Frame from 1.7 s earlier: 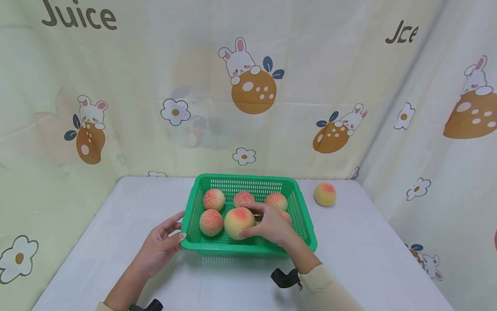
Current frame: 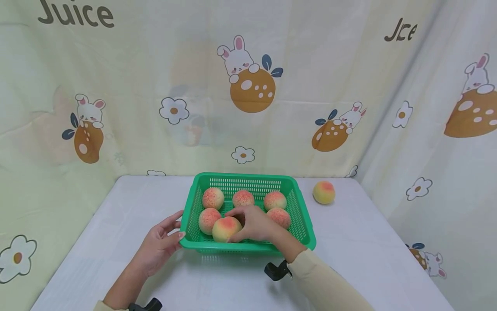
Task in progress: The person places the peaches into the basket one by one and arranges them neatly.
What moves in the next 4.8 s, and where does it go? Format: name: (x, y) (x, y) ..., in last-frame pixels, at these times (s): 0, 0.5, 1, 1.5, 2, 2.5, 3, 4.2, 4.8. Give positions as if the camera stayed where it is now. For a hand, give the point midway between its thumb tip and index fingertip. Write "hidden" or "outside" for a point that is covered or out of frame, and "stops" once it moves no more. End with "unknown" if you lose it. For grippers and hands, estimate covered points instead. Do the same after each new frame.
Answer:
right hand: (235, 226) (235, 226) (234, 227) (236, 229) (236, 226) (244, 219) (261, 214) (309, 193) (325, 184)

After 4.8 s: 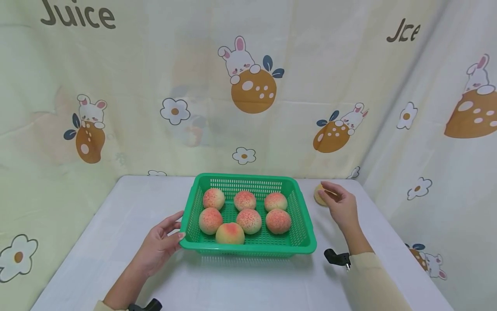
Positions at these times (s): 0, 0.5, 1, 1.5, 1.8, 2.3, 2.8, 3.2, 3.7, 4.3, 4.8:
smooth yellow peach: (322, 195) (322, 195) (325, 193) (325, 193) (325, 194) (325, 195) (325, 198) (325, 200) (324, 202) (322, 206) (324, 211)
right hand: (326, 185) (331, 184) (334, 185) (333, 185) (332, 186) (332, 188) (333, 191) (333, 192) (332, 195) (331, 199) (333, 204)

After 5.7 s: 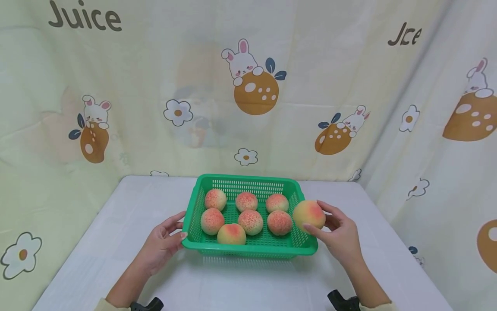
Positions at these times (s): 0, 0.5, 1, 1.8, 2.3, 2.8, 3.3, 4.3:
smooth yellow peach: (309, 217) (293, 219) (285, 222) (274, 226) (272, 231) (269, 234) stops
right hand: (317, 210) (302, 213) (294, 216) (281, 221) (277, 226) (277, 230) stops

